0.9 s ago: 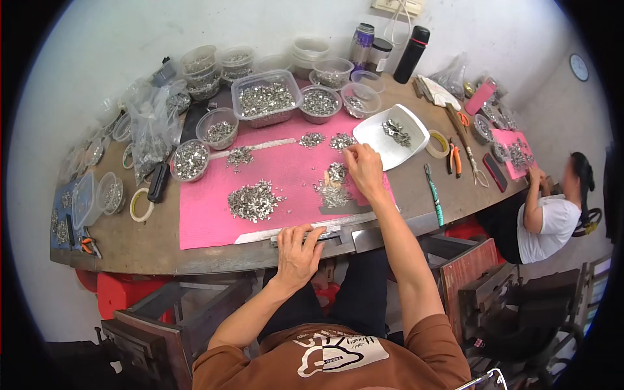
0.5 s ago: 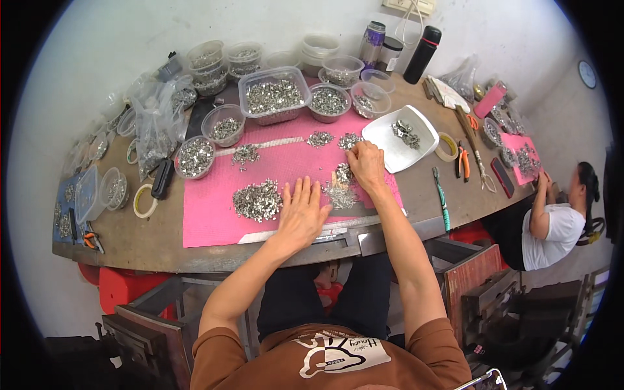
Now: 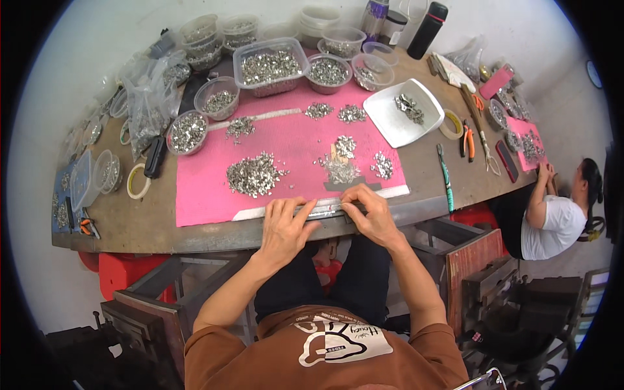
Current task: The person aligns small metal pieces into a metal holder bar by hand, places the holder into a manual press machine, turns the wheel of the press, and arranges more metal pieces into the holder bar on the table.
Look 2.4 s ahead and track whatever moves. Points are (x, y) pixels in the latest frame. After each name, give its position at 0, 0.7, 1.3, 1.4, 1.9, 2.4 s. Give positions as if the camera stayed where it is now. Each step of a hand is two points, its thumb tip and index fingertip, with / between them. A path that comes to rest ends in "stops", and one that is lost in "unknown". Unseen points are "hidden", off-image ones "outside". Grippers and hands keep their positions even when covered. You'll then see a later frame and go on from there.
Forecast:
left hand: (315, 222)/(314, 199) (315, 222)/(315, 204) (307, 211)/(302, 184) (297, 207)/(294, 181) (298, 173)/(296, 150) (302, 114)/(303, 109)
right hand: (344, 203)/(347, 200) (339, 213)/(342, 209) (324, 182)/(313, 167) (329, 182)/(318, 167) (325, 138)/(320, 125) (316, 115)/(318, 112)

